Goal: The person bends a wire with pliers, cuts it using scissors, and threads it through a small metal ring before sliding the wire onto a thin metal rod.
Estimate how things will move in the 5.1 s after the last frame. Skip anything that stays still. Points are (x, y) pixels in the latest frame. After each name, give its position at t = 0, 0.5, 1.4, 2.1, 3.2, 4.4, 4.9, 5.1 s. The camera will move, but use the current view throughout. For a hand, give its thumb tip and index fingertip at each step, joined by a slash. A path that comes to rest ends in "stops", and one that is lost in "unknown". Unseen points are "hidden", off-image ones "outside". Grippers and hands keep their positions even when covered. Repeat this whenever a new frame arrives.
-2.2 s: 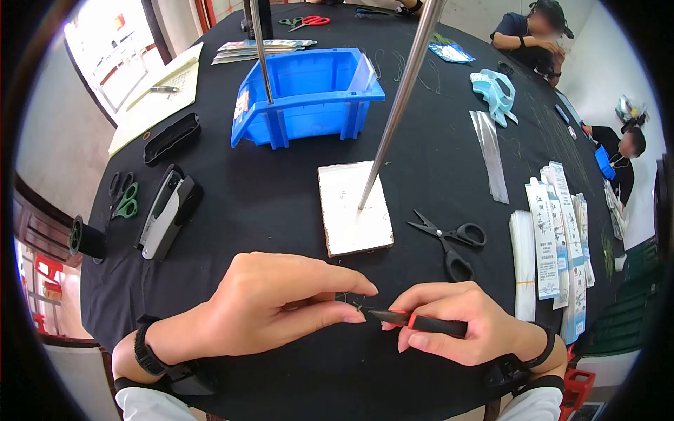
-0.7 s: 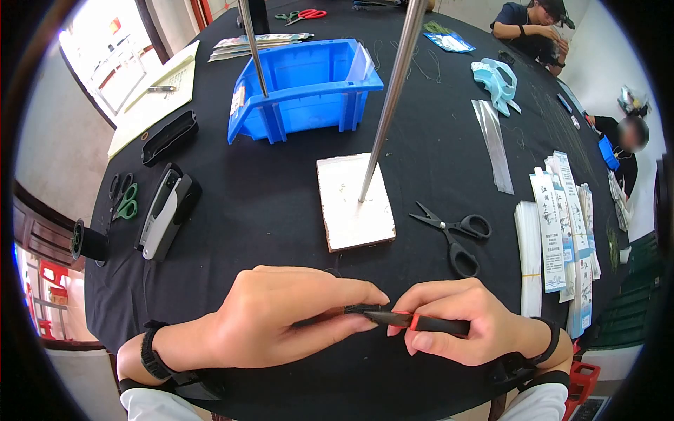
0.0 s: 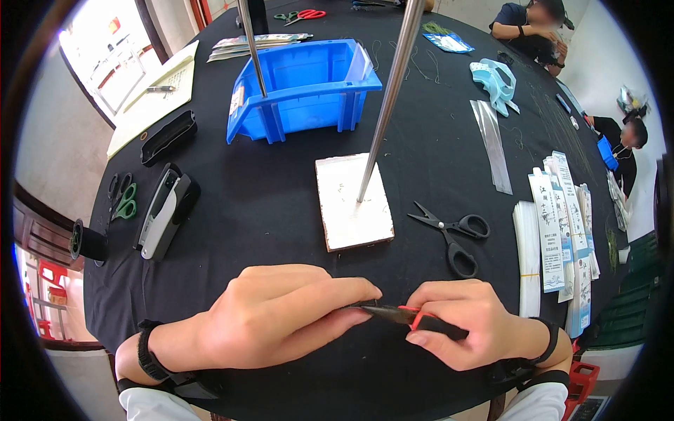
red and black needle-nose pliers: (415, 318) (410, 314) (411, 314) (412, 314) (404, 296) (398, 308) stops
thin green wire with small metal hook: (358, 305) (352, 303) (358, 298) (354, 296) (359, 278) stops
left hand: (351, 321)/(368, 290) (358, 319)/(366, 290) (363, 318)/(376, 291) (355, 313)/(355, 277) (349, 291)/(347, 283) (332, 286)/(343, 286) (341, 294)/(349, 292) (339, 300)/(345, 290)
right hand: (407, 343)/(410, 327) (403, 341)/(403, 324) (404, 345)/(403, 323) (407, 340)/(407, 326) (397, 323)/(399, 303) (392, 335)/(396, 320) (393, 336)/(407, 322) (394, 335)/(399, 322)

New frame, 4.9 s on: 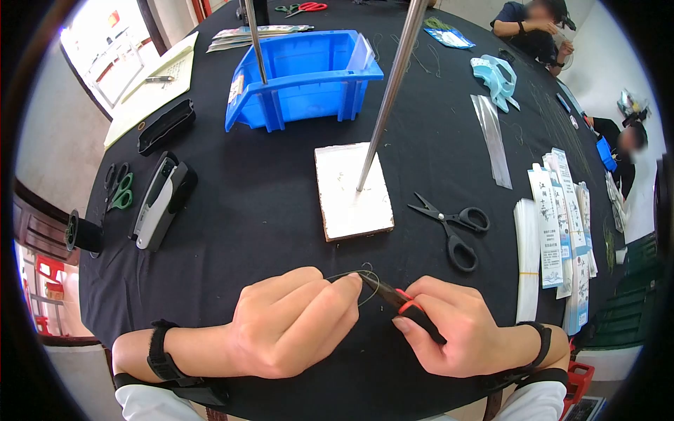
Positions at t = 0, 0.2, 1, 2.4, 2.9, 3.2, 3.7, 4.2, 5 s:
red and black needle-nose pliers: (404, 303) (401, 303) (413, 270) (409, 282) (390, 280) (387, 288) (390, 295) (426, 257) (403, 269)
thin green wire with small metal hook: (363, 275) (360, 271) (348, 260) (386, 317) (380, 318) (376, 319) (376, 317) (353, 272) (345, 258)
left hand: (341, 284)/(349, 281) (339, 290)/(346, 279) (329, 276)/(330, 270) (371, 322)/(375, 321) (369, 319)/(369, 322) (366, 321)/(370, 323) (366, 322)/(372, 319) (344, 279)/(345, 280) (332, 267)/(331, 264)
right hand: (393, 328)/(408, 314) (394, 327)/(400, 314) (417, 293)/(423, 277) (400, 326)/(401, 309) (395, 318)/(393, 308) (392, 324)/(387, 313) (390, 316)/(388, 304) (408, 287)/(408, 266) (400, 298)/(408, 279)

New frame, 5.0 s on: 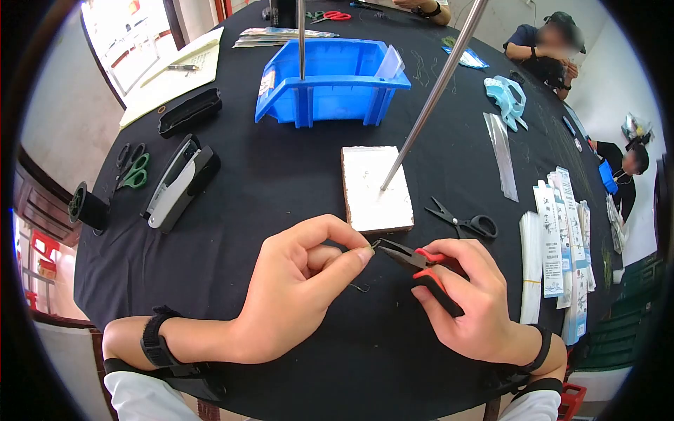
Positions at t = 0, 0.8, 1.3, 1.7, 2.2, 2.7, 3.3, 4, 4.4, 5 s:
red and black needle-nose pliers: (423, 263) (421, 261) (423, 263) (425, 269) (428, 275) (431, 270) (424, 267) (420, 273) (425, 274) (430, 276)
thin green wire with small metal hook: (375, 245) (372, 241) (376, 243) (376, 241) (384, 249) (381, 246) (376, 251) (377, 258) (382, 262) (385, 263)
left hand: (363, 253)/(360, 252) (359, 253)/(359, 249) (359, 258)/(361, 251) (354, 254)/(361, 250) (359, 264)/(362, 260) (363, 259)/(363, 254) (364, 253)/(366, 257) (366, 259)/(370, 260) (370, 269)/(374, 269) (367, 273)/(377, 273)

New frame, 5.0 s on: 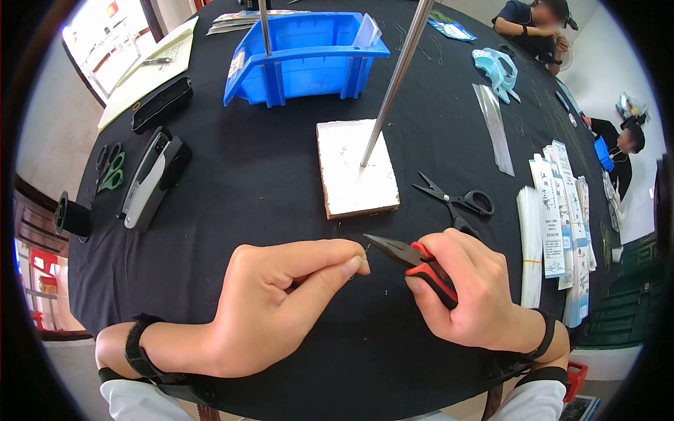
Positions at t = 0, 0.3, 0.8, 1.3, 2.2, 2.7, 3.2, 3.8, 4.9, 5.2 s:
black scissors: (454, 202) (454, 202) (454, 202) (454, 202) (454, 202) (454, 202) (454, 202) (454, 202) (469, 206) (447, 253)
thin green wire with small metal hook: (365, 250) (366, 254) (362, 244) (359, 242) (396, 304) (396, 308) (396, 311) (392, 307) (354, 239) (365, 255)
left hand: (344, 263)/(356, 262) (342, 271)/(355, 266) (340, 262)/(341, 254) (343, 249)/(339, 238) (374, 307)/(383, 294) (370, 311)/(385, 295) (378, 312)/(382, 298) (377, 308)/(375, 304) (340, 228)/(345, 234) (347, 242)/(352, 250)
right hand: (408, 279)/(423, 250) (408, 280)/(422, 253) (410, 282)/(423, 252) (402, 292)/(417, 257) (413, 321)/(405, 314) (412, 317)/(411, 310) (402, 324)/(396, 317) (410, 307)/(411, 300) (473, 235)/(481, 207) (431, 326)/(439, 262)

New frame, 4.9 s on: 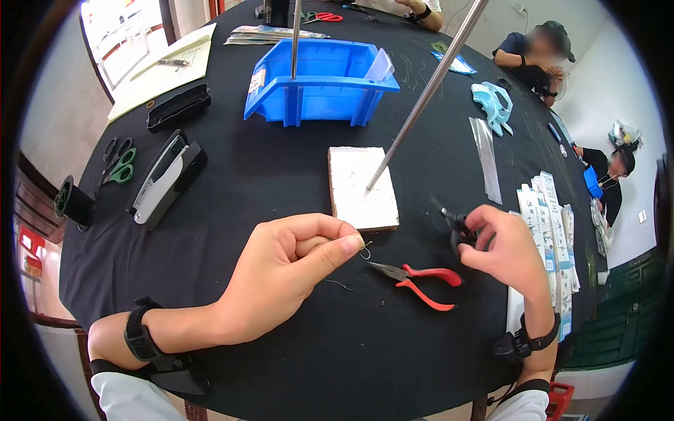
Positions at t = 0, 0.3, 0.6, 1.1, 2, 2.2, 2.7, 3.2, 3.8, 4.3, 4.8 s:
black scissors: (459, 229) (440, 267) (418, 292) (417, 293) (415, 291) (416, 291) (413, 296) (415, 298) (432, 296) (427, 295) (424, 292)
thin green wire with small metal hook: (364, 250) (374, 263) (382, 276) (382, 274) (378, 272) (377, 271) (378, 272) (383, 280) (403, 315) (400, 314) (379, 279)
left hand: (354, 240)/(356, 246) (361, 251)/(362, 260) (365, 263)/(369, 271) (367, 266)/(370, 274) (364, 265)/(370, 275) (366, 263)/(369, 273) (361, 265)/(367, 273) (366, 267)/(365, 277) (392, 314)/(385, 307) (386, 319)/(382, 307) (357, 280)/(352, 271)
right hand: (462, 254)/(470, 230) (425, 329)/(432, 274) (411, 333)/(426, 290) (409, 325)/(422, 291) (412, 319)/(424, 289) (417, 314)/(422, 291) (411, 323)/(422, 299) (399, 342)/(415, 311) (400, 337)/(398, 320) (403, 331)/(409, 314) (406, 344)/(433, 319)

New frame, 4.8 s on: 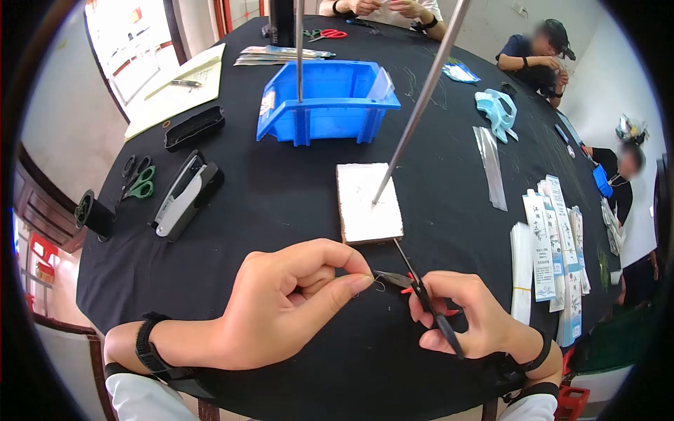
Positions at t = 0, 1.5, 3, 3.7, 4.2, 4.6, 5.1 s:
black scissors: (424, 297) (420, 321) (469, 244) (434, 230) stops
thin green wire with small metal hook: (378, 283) hidden (370, 306) (390, 322) (408, 303) (406, 273) (391, 257)
right hand: (407, 345)/(434, 322) (408, 343)/(417, 325) (462, 259)/(473, 250) (416, 338)/(407, 337) (429, 318)/(427, 330) (461, 282)/(462, 286) (472, 257)/(469, 265)

